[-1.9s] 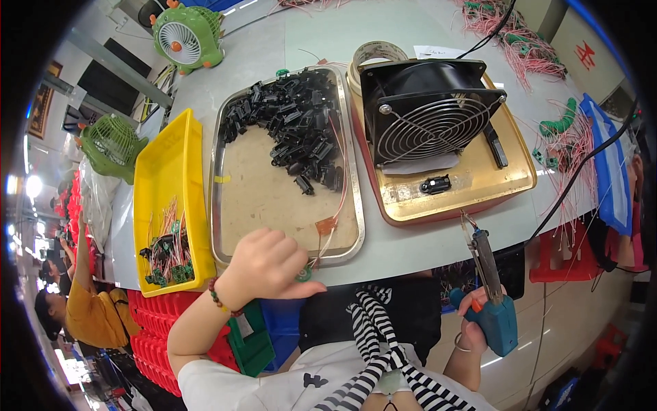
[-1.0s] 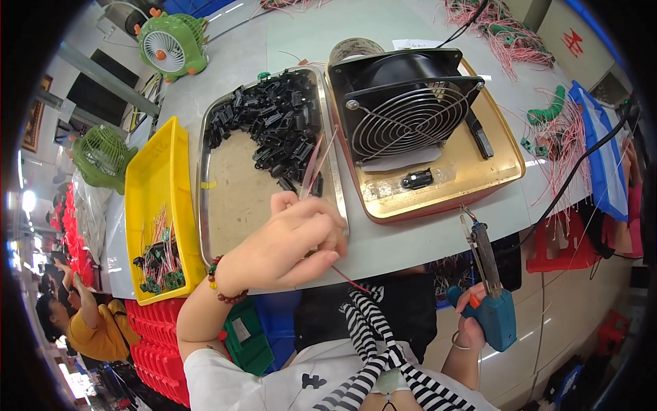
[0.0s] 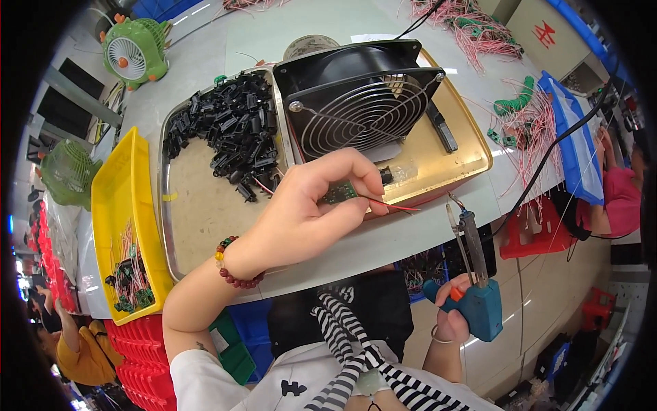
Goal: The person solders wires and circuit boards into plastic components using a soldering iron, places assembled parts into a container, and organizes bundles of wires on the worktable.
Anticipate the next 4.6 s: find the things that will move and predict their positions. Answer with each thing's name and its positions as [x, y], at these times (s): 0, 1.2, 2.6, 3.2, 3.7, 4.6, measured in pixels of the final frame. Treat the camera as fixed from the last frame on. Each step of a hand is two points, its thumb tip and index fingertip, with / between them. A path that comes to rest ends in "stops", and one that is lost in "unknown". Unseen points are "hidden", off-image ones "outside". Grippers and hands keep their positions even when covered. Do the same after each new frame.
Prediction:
blue soldering gun: [479, 286] [460, 272] [457, 264] [465, 268] stops
green circuit board with wires: [339, 192] [316, 191] [315, 194] [316, 193] [326, 187] [346, 177]
left hand: [360, 203]/[375, 192] [356, 179]/[360, 173] stops
right hand: [452, 315]/[465, 282] [432, 302]/[436, 278] [432, 297]/[435, 271] [434, 305]/[447, 265] [435, 304]/[446, 264] [438, 307]/[447, 272]

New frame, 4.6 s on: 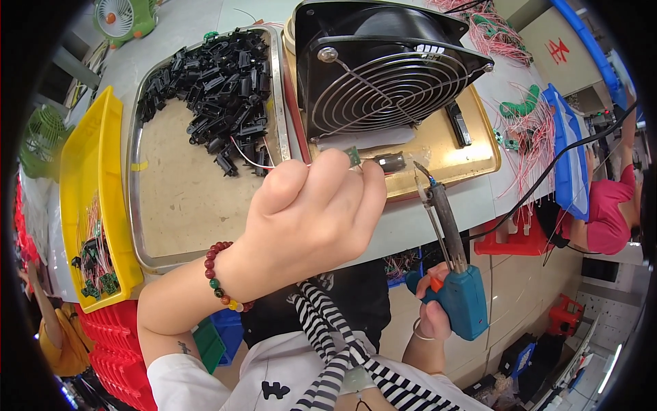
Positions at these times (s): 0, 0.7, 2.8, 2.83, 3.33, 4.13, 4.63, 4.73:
blue soldering gun: [461, 270] [445, 268] [457, 273] [458, 273] [463, 271] [475, 266] [469, 257] [466, 255]
green circuit board with wires: [351, 157] [344, 136] [347, 133] [347, 133] [347, 135] [202, 151] [59, 208] [71, 199]
black plastic component: [389, 162] [389, 162] [389, 162] [389, 162] [389, 162] [132, 174] [59, 193] [59, 205]
left hand: [336, 200]/[350, 177] [341, 181]/[353, 171] [340, 185]/[351, 166] [340, 185]/[351, 167] [340, 184]/[351, 168] [325, 217]/[304, 198] [47, 211]/[48, 206] [58, 213]/[58, 214]
right hand: [430, 306]/[440, 269] [418, 296]/[422, 287] [428, 303]/[435, 274] [429, 304]/[436, 273] [434, 304]/[441, 269] [445, 302]/[463, 259] [439, 293]/[452, 255] [436, 292]/[450, 252]

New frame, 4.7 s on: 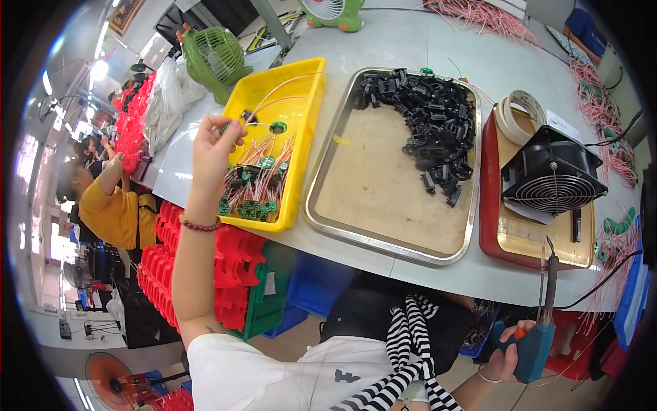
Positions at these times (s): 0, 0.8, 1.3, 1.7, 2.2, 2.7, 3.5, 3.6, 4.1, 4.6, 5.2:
blue soldering gun: [542, 327] [541, 327] [542, 337] [540, 343] [542, 338] [540, 344] [541, 341] [542, 342] [541, 344] [540, 342] [539, 348]
green circuit board with wires: [257, 121] [262, 175] hidden hidden hidden hidden hidden hidden hidden hidden hidden
black plastic component: hidden hidden hidden hidden [447, 204] [527, 224] [520, 227] stops
black plastic component: hidden hidden hidden hidden hidden hidden hidden hidden hidden [439, 209] [535, 244]
left hand: [237, 122]/[233, 123] [270, 207]/[268, 209] [334, 198]/[329, 192] [426, 209]/[428, 202] [425, 213]/[429, 203] [503, 228]/[509, 222] [492, 231]/[502, 225] [484, 227]/[495, 220] [442, 210]/[445, 203] [446, 197]/[442, 191] [517, 241]/[531, 233]
right hand: [511, 348]/[531, 322] [510, 350]/[529, 322] [509, 352]/[528, 329] [513, 357]/[524, 337] [516, 355]/[526, 332] [515, 358]/[525, 336] [516, 356]/[526, 334] [516, 358]/[526, 335] [514, 359]/[525, 337] stops

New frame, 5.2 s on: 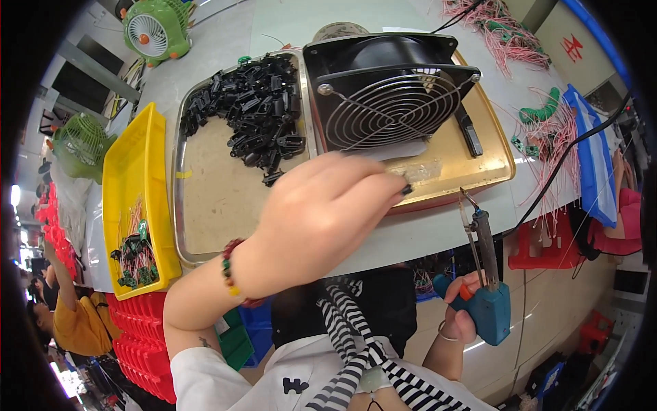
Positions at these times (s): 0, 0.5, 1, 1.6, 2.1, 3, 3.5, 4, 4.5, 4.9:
blue soldering gun: [492, 288] [497, 287] [495, 283] [503, 279] [494, 270] [495, 282] [485, 285] [443, 287] stops
black plastic component: [404, 189] [411, 177] [402, 176] stops
green circuit board with wires: [244, 60] [244, 60] [244, 60] [248, 64] [271, 240] [313, 193] [311, 184] [318, 195] stops
left hand: [377, 196]/[389, 180] [395, 188]/[398, 175] [358, 218]/[372, 204] [248, 53]/[243, 58] [254, 240]/[250, 243] [333, 210]/[324, 209] [345, 180]/[340, 178] stops
right hand: [463, 317]/[469, 284] [467, 312]/[480, 276] [464, 314]/[471, 278] [474, 307]/[487, 276] [464, 302]/[478, 266] [466, 312]/[478, 279] [451, 315]/[464, 281] [414, 313]/[421, 296] [409, 313]/[415, 303] [409, 313]/[414, 305]

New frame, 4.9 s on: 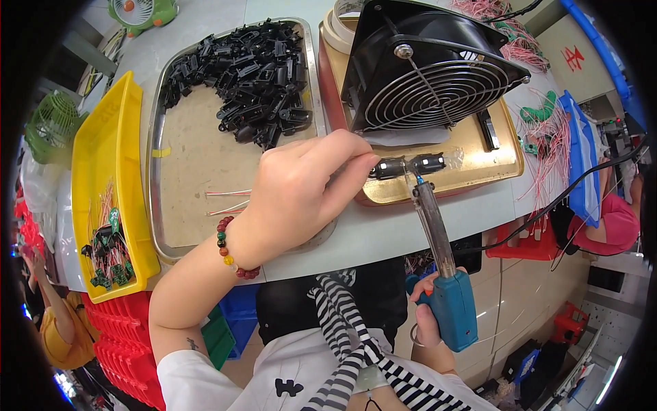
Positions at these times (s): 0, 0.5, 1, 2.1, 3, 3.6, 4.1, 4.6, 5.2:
blue soldering gun: [449, 276] [450, 274] [455, 273] [465, 273] [471, 274] [466, 277] [457, 279] [451, 275] [449, 274]
green circuit board with wires: [331, 181] [327, 181] [331, 179] [330, 181] [336, 144] [333, 155] [329, 149] [328, 149] hidden
left hand: [368, 161]/[360, 155] [360, 161]/[355, 156] [365, 159]/[358, 155] [366, 161]/[360, 155] [334, 202]/[362, 186] [345, 200]/[370, 178] [334, 189]/[352, 169] [337, 186]/[352, 171] unknown
right hand: [416, 305]/[420, 296] [417, 304]/[422, 289] [421, 305]/[424, 291] [430, 310]/[438, 271] [435, 309]/[444, 273] [435, 306]/[442, 274] [429, 304]/[439, 281] [423, 302]/[436, 281] [422, 303]/[433, 284]

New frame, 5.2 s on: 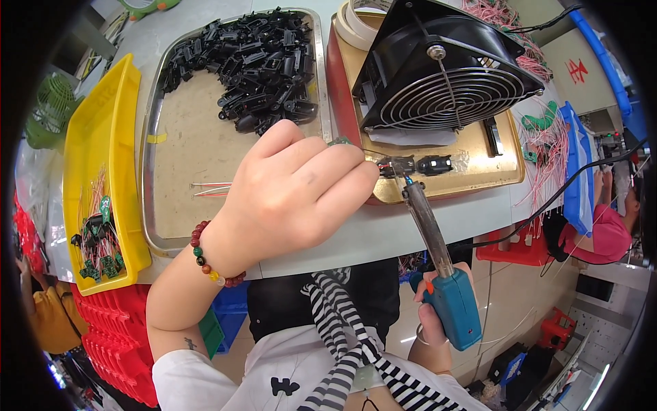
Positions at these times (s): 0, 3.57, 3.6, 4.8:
blue soldering gun: [447, 275] [467, 274] [468, 273] [469, 254]
black plastic component: [396, 166] [396, 166] [396, 166] [69, 206]
green circuit board with wires: hidden [292, 150] [294, 153] [82, 232]
right hand: [420, 303]/[431, 285] [438, 310]/[446, 274] [439, 310]/[447, 273] [444, 296]/[450, 255]

